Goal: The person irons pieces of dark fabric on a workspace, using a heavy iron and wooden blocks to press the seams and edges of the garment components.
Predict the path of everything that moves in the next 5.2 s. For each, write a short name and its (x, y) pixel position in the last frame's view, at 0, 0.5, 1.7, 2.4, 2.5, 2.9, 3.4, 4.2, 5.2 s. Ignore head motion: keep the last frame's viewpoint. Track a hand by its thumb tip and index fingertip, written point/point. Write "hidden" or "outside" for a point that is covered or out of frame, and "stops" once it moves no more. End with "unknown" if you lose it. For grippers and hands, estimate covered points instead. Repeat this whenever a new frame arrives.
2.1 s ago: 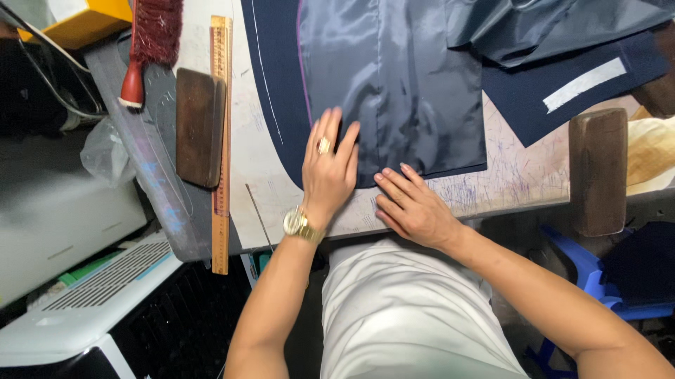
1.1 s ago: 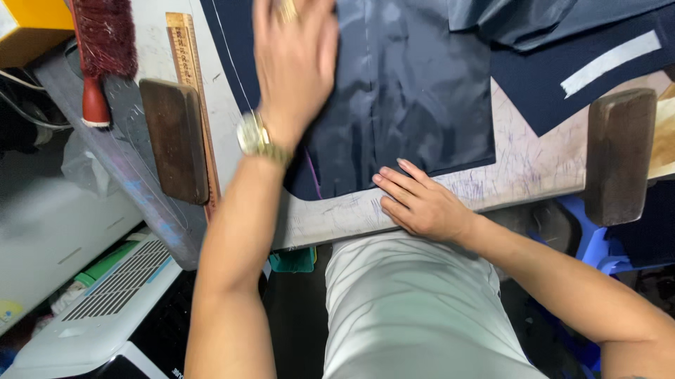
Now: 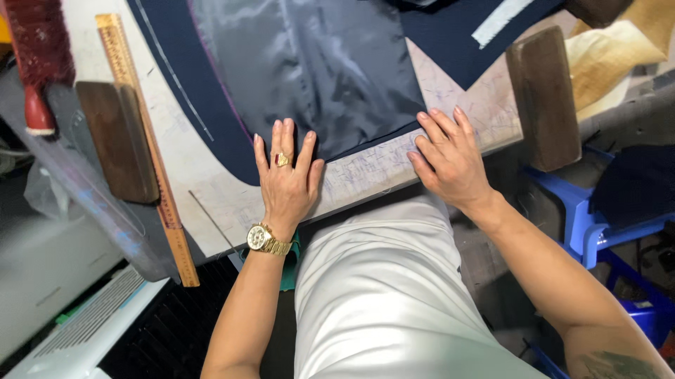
navy jacket panel with grey lining: (301, 47) (301, 47) (301, 47) (301, 47) (301, 47) (301, 47) (301, 44) (298, 35) (298, 32)
left hand: (323, 158)/(316, 131) (344, 144)/(351, 122) (340, 182)/(330, 155) (336, 167)/(343, 146) (335, 166)/(342, 146) (336, 165)/(340, 147) (391, 137)/(394, 127) (418, 115)/(405, 116) (412, 113)/(419, 97)
right hand: (409, 151)/(416, 138) (364, 191)/(365, 182) (344, 195)/(341, 184) (409, 153)/(412, 144) (421, 150)/(425, 141) (515, 100)/(548, 85) (438, 120)/(439, 124) (425, 113)/(427, 113) (435, 115)/(428, 112)

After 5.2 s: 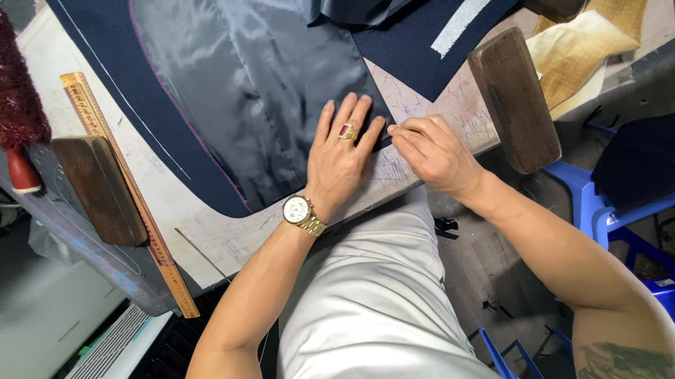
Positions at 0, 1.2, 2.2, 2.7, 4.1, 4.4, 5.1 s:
navy jacket panel with grey lining: (253, 68) (251, 65) (254, 65) (256, 62) (252, 32) stops
steam iron: hidden hidden hidden hidden hidden (635, 3) (435, 183)
left hand: (376, 135)/(380, 119) (381, 133)/(374, 133) (382, 129)/(386, 113) (378, 131)/(389, 109) (385, 122)/(387, 109) (380, 126)/(382, 110) (353, 139)/(368, 121)

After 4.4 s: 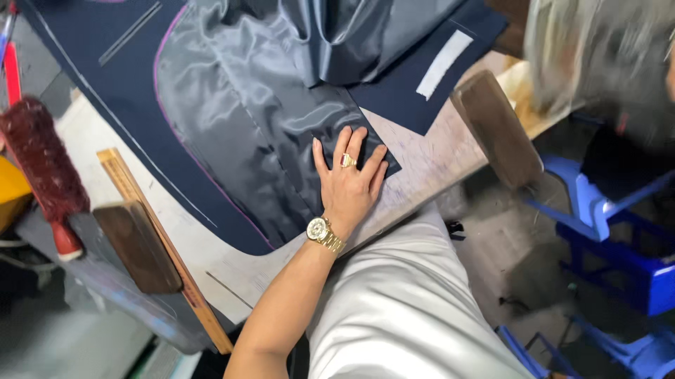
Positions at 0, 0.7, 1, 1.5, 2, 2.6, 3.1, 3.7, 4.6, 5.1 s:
navy jacket panel with grey lining: (264, 84) (264, 84) (264, 84) (264, 84) (264, 84) (264, 84) (260, 124) (273, 136) stops
steam iron: (585, 53) (440, 205) (442, 203) (440, 209) (466, 203) (448, 198) (458, 184) stops
left hand: (384, 160)/(385, 147) (361, 172)/(373, 156) (357, 172)/(371, 157) (334, 190)/(342, 170) (321, 202)/(333, 185) (326, 204)/(333, 196) (338, 211)/(340, 206) (347, 200)/(342, 199) (365, 183)/(367, 184) (359, 196)/(364, 186)
right hand: (586, 84)/(588, 82) (411, 229)/(440, 212) (411, 228)/(444, 209) (419, 230)/(443, 202) (459, 211)/(480, 194) (440, 210)/(459, 196) (457, 194)/(474, 183) (453, 195)/(473, 182) stops

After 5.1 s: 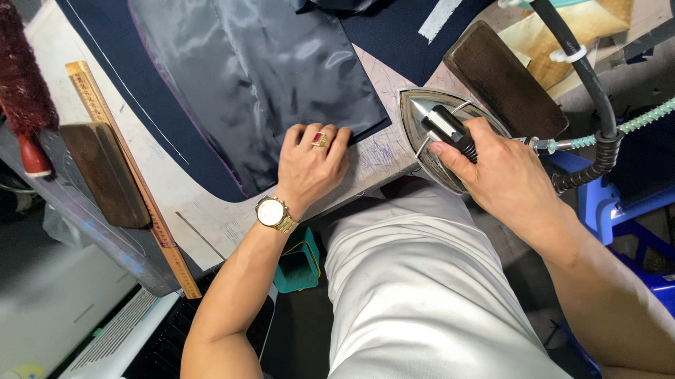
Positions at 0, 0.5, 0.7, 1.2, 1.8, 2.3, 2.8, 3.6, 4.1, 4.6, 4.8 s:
navy jacket panel with grey lining: (248, 58) (248, 63) (246, 63) (242, 51) (238, 3) (238, 3) (243, 14) (263, 7) (242, 32) stops
steam iron: (448, 135) (447, 137) (448, 136) (448, 140) (413, 171) (411, 176) (463, 156) (470, 156) (418, 178) (382, 192) (389, 199)
left hand: (337, 141)/(344, 130) (336, 128)/(336, 136) (343, 130)/(335, 137) (335, 125)/(343, 117) (332, 128)/(347, 107) (262, 28)/(274, 26) outside outside (321, 134)/(334, 119) (313, 148)/(324, 124) (298, 156)/(306, 134)
right hand: (437, 150)/(468, 138) (437, 151)/(469, 139) (436, 150)/(469, 140) (439, 159)/(468, 151) (396, 191)/(427, 170) (396, 198)/(423, 179) (446, 191)/(468, 171) (456, 202)/(484, 172) (405, 204)/(434, 193) (354, 220)/(384, 208) (369, 225)/(395, 212)

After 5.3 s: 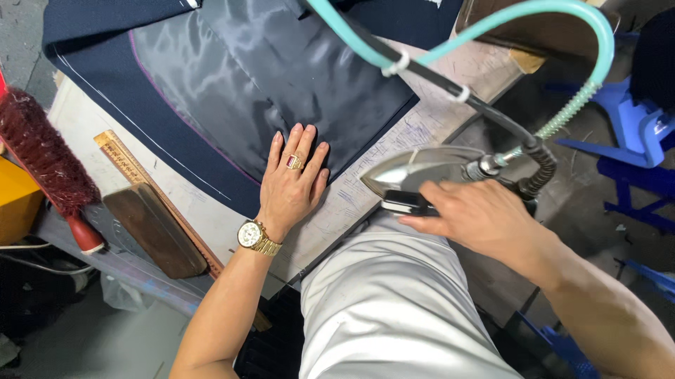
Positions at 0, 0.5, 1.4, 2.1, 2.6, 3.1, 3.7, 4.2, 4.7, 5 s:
steam iron: (427, 181) (473, 141) (433, 129) outside hidden hidden hidden hidden hidden hidden
thick wooden pressing block: (538, 26) (538, 26) (538, 26) (538, 26) (538, 26) (538, 26) outside outside stops
left hand: (324, 166)/(326, 145) (331, 160)/(341, 146) (330, 164)/(341, 145) (415, 137)/(410, 117) (339, 184)/(318, 178) (354, 178)/(339, 166) (418, 129)/(419, 104) (350, 178)/(340, 161) (339, 185)/(329, 171) (349, 174)/(341, 161)
right hand: (409, 224)/(442, 196) (463, 174)/(494, 156) (421, 168)/(454, 146) outside unknown

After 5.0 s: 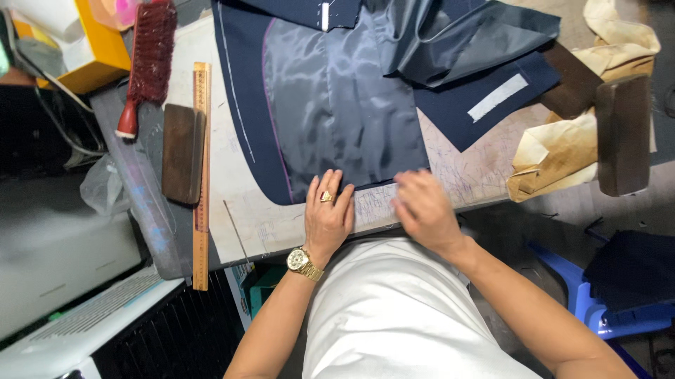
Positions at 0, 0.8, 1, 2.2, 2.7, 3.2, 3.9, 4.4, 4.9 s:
navy jacket panel with grey lining: (343, 84) (363, 88) (357, 82) (358, 87) (348, 106) (350, 91) (360, 78) (359, 87) (357, 90)
left hand: (356, 196)/(356, 182) (394, 167)/(399, 153) (390, 170)/(384, 158) (264, 177)/(245, 171) (264, 177)/(258, 181) (237, 111)/(232, 115) (278, 42)/(277, 32) (262, 183)/(243, 182) (268, 186)/(268, 192)
right hand: (392, 195)/(397, 184) (453, 155)/(449, 155) (466, 118)/(469, 104) (439, 66)/(440, 57) (418, 74)/(412, 66) (382, 129)/(375, 114) (413, 122)/(412, 112) (435, 159)/(435, 147) (425, 162)/(434, 155)

